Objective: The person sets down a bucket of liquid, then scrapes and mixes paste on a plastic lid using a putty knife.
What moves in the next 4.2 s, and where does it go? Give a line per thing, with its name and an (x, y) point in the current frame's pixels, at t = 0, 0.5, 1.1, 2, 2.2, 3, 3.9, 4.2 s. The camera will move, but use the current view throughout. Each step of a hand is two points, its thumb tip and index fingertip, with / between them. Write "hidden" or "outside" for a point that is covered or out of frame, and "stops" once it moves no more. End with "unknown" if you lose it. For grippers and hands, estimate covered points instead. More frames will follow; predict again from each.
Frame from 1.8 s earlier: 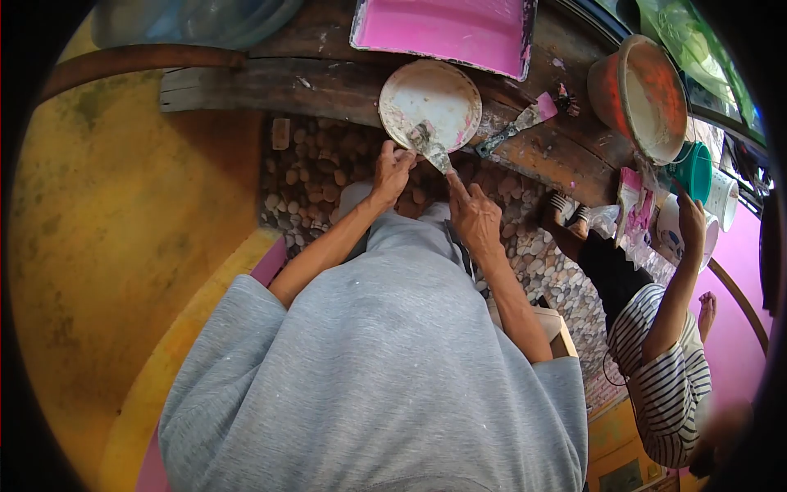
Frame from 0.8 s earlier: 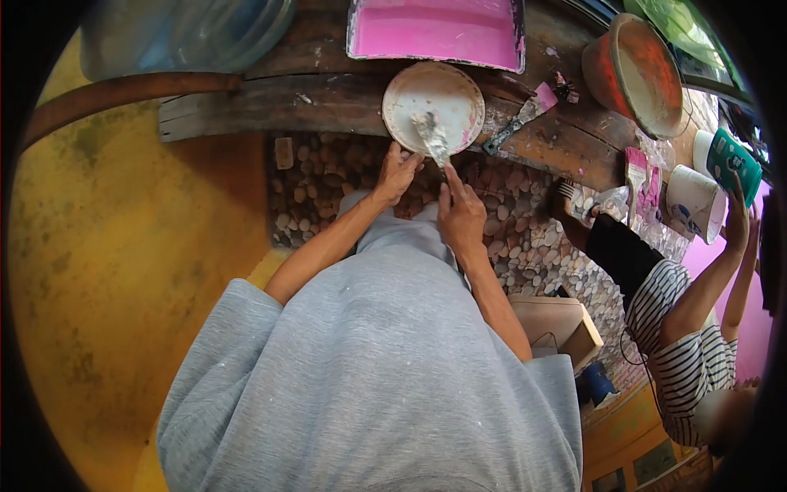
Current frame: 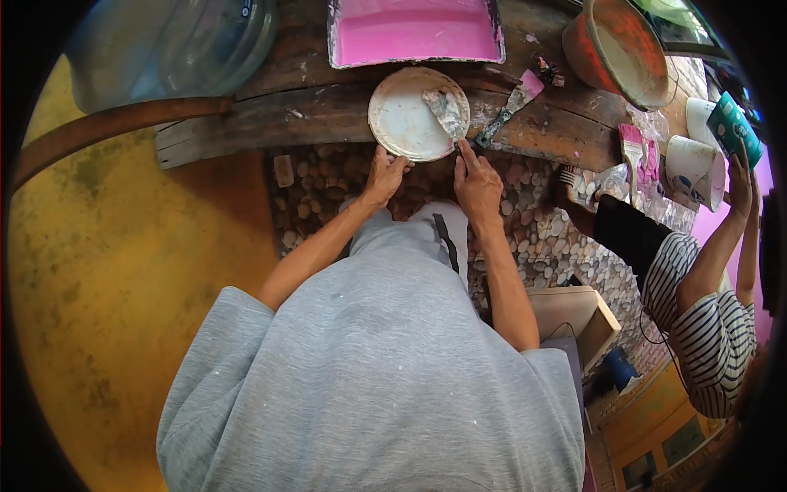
round white plastic lid: (419, 114) (417, 123) (411, 136) (406, 138) (405, 134) (406, 137) (416, 127) (416, 125)
black-handled putty knife with white paste: (454, 127) (458, 134) (442, 136) (462, 135) (462, 142) (449, 139) (454, 130) (457, 134)
left hand: (405, 156)/(398, 145) (390, 160)/(387, 148) (374, 158)/(373, 156) (365, 123)/(365, 114) (366, 114)/(371, 101) (365, 112)/(372, 100) (382, 167)/(375, 161) (401, 163)/(396, 150)
right hand: (461, 161)/(463, 138) (473, 170)/(471, 148) (465, 164)/(457, 144) (497, 159)/(488, 142) (491, 170)/(484, 152) (479, 168)/(472, 151) (474, 166)/(470, 144) (477, 171)/(474, 149)

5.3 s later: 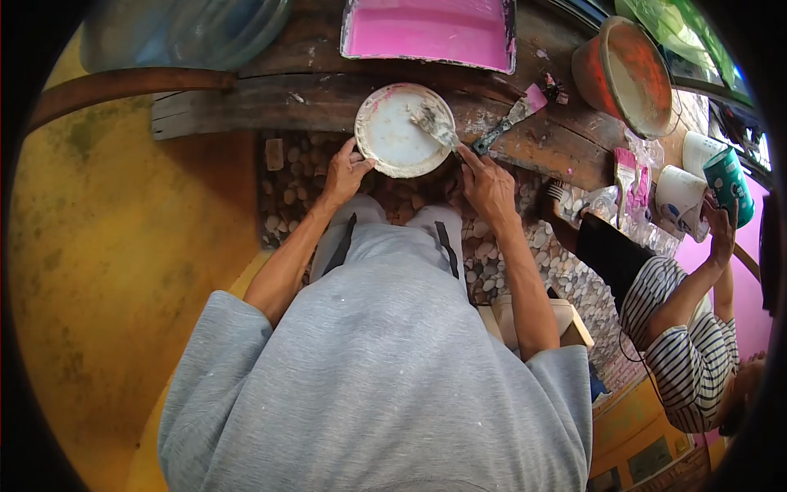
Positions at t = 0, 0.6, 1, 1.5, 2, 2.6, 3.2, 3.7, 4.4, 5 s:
round white plastic lid: (405, 129) (394, 126) (394, 119) (396, 112) stops
black-handled putty knife with white paste: (445, 137) (417, 119) (403, 119) (493, 171) (644, 214) (672, 175) (667, 191) (671, 208) (666, 210) (662, 211)
clear plastic bag: (644, 150) (644, 150) (644, 150) (644, 150) (644, 150) (644, 150) (664, 169) (653, 170) (659, 179) (657, 182)
left hand: (372, 160)/(363, 137) (348, 139)/(345, 117) (344, 124)/(346, 103) (350, 112)/(343, 88) (614, 156)/(605, 157) (619, 128)/(615, 129) (662, 174)/(663, 170) (656, 163)/(654, 162) (661, 170)/(660, 172) (664, 179)/(659, 182)
right hand: (468, 169)/(463, 149) (445, 145)/(436, 127) (429, 147)/(421, 128) (485, 215)/(499, 198) (624, 242)/(642, 235) (663, 199)/(673, 192) (658, 215)/(664, 207) (664, 230)/(671, 224) (660, 234)/(664, 230) (655, 234)/(658, 231)

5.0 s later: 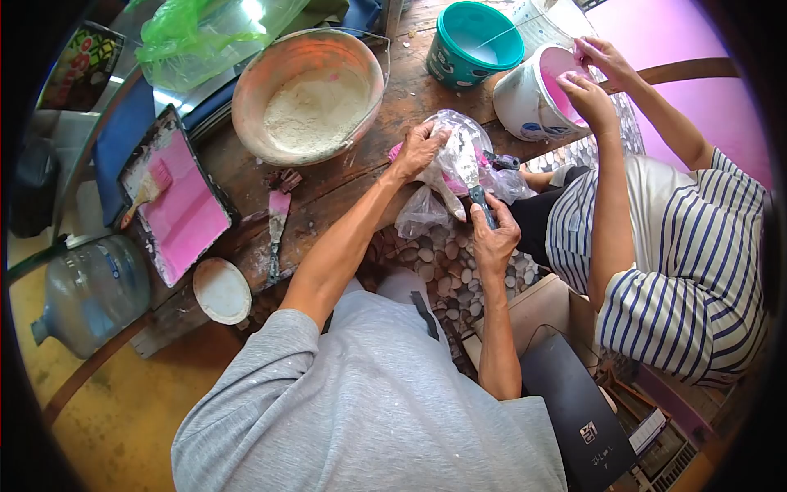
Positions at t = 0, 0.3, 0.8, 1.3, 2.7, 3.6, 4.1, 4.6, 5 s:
black-handled putty knife with white paste: (469, 170) (484, 186) (475, 221) (456, 227) (455, 241) (269, 297) (243, 303) (232, 313) (230, 319)
clear plastic bag: (453, 137) (449, 120) (427, 137) (393, 140) (388, 172) stops
left hand: (451, 127)/(452, 136) (438, 110)/(435, 111) (416, 128)/(412, 116) (379, 145)/(370, 131) (384, 200)/(383, 185) (227, 343)/(237, 339) (242, 329)/(245, 319) (225, 326)/(233, 318) (228, 318)/(234, 313)
right hand: (478, 207)/(486, 195) (490, 226)/(500, 215) (478, 263)/(488, 252) (460, 269)/(470, 258) (454, 283)/(460, 273) (301, 313)/(297, 294) (264, 320)/(258, 304) (254, 333)/(248, 318) (252, 338)/(244, 323)

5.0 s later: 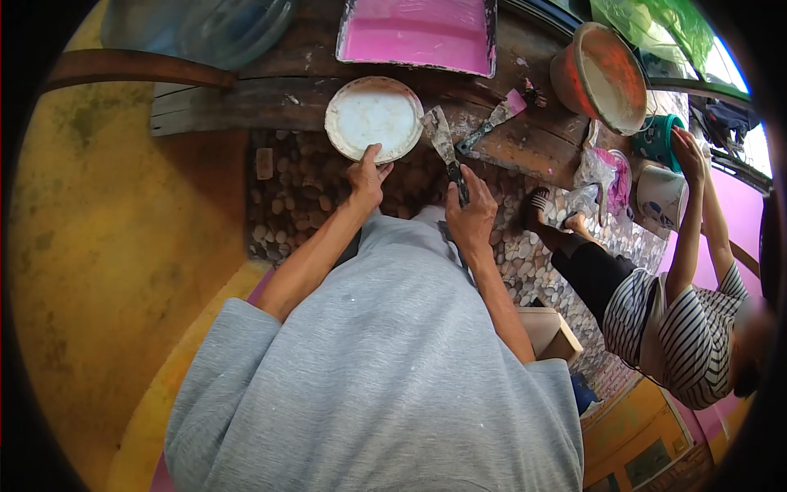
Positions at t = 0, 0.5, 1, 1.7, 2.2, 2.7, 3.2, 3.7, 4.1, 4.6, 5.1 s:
round white plastic lid: (375, 119) (379, 123) (378, 124) (373, 123) (357, 125) (342, 122) (345, 125) (363, 126) (355, 119) (362, 124) (364, 123)
black-handled putty knife with white paste: (445, 148) (440, 146) (435, 135) (428, 125) (411, 114) (393, 102) (398, 112) (415, 136) (411, 127) (415, 137) (407, 149)
left hand: (378, 146)/(375, 146) (386, 148)/(385, 151) (387, 150)/(384, 151) (380, 150)/(374, 147) (353, 151)/(353, 148) (325, 147)/(328, 143) (321, 143)/(324, 139) (368, 152)/(365, 145) (358, 146)/(355, 144) (360, 155)/(354, 147) (359, 153)/(352, 143)
right hand: (455, 184)/(465, 165) (443, 186)/(453, 163) (440, 174)/(446, 154) (440, 163)/(442, 142) (431, 147)/(429, 126) (422, 129)/(412, 110) (423, 143)/(417, 122) (420, 174)/(427, 152) (419, 164)/(423, 143) (426, 175)/(427, 155) (422, 186)/(423, 166)

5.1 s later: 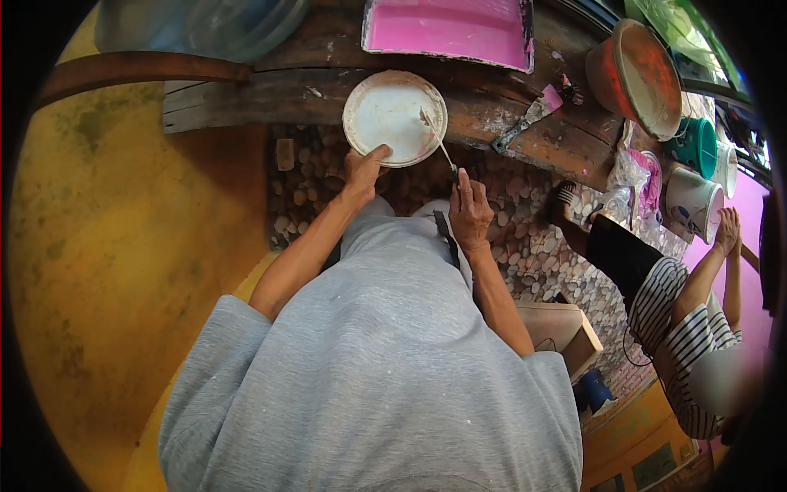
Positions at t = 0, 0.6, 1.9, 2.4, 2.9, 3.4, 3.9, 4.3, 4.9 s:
round white plastic lid: (395, 118) (414, 105) (414, 104) (414, 104) (414, 104) (414, 104) (414, 120) (415, 125) (411, 130)
black-handled putty knife with white paste: (443, 148) (533, 176) (632, 196) (644, 220) (549, 175) (492, 118) (477, 118) (476, 120) (461, 107)
left hand: (390, 151)/(381, 139) (415, 134)/(404, 130) (626, 169)/(623, 162) (630, 168)/(621, 155) (449, 171)/(448, 176) (412, 135)/(397, 138) (407, 153)/(391, 150) (399, 155)/(380, 148) (386, 153)/(369, 136)
right hand: (458, 187)/(461, 168) (526, 216)/(526, 200) (629, 217)/(630, 211) (637, 248)/(635, 240) (567, 211)/(571, 194) (509, 153)/(514, 134) (493, 150)/(496, 131) (499, 153)/(499, 134) (488, 137)/(484, 118)

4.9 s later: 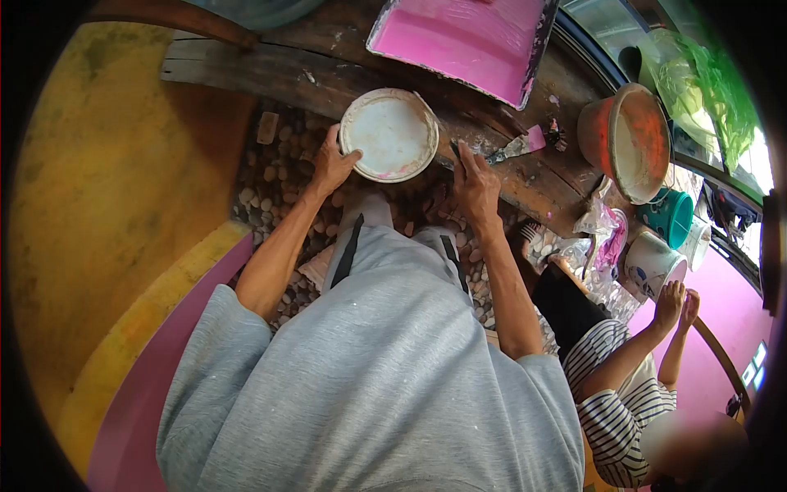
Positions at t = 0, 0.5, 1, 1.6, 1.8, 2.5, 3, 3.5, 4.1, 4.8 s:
round white plastic lid: (389, 135) (391, 137) (410, 123) (410, 121) (410, 121) (410, 121) (409, 121) (407, 123) (405, 134) (393, 138)
black-handled putty knife with white paste: (441, 127) (446, 133) (466, 143) (455, 166) (455, 153) (459, 146) (462, 149) (465, 152) (465, 164) (450, 176)
left hand: (358, 152)/(347, 131) (360, 153)/(353, 133) (399, 125)/(369, 94) (414, 144)/(412, 125) (415, 145)/(412, 129) (415, 147)/(412, 128) (390, 175)/(377, 161) (429, 158)/(426, 160) (428, 155)/(424, 154) (412, 166)/(406, 162)
right hand: (459, 161)/(460, 143) (463, 167)/(466, 147) (469, 183)/(482, 165) (441, 206)/(462, 191) (438, 193)/(461, 179) (458, 183)/(471, 165) (459, 190)/(473, 172) (463, 191)/(478, 172) (465, 206)/(481, 186) (444, 215)/(462, 195)

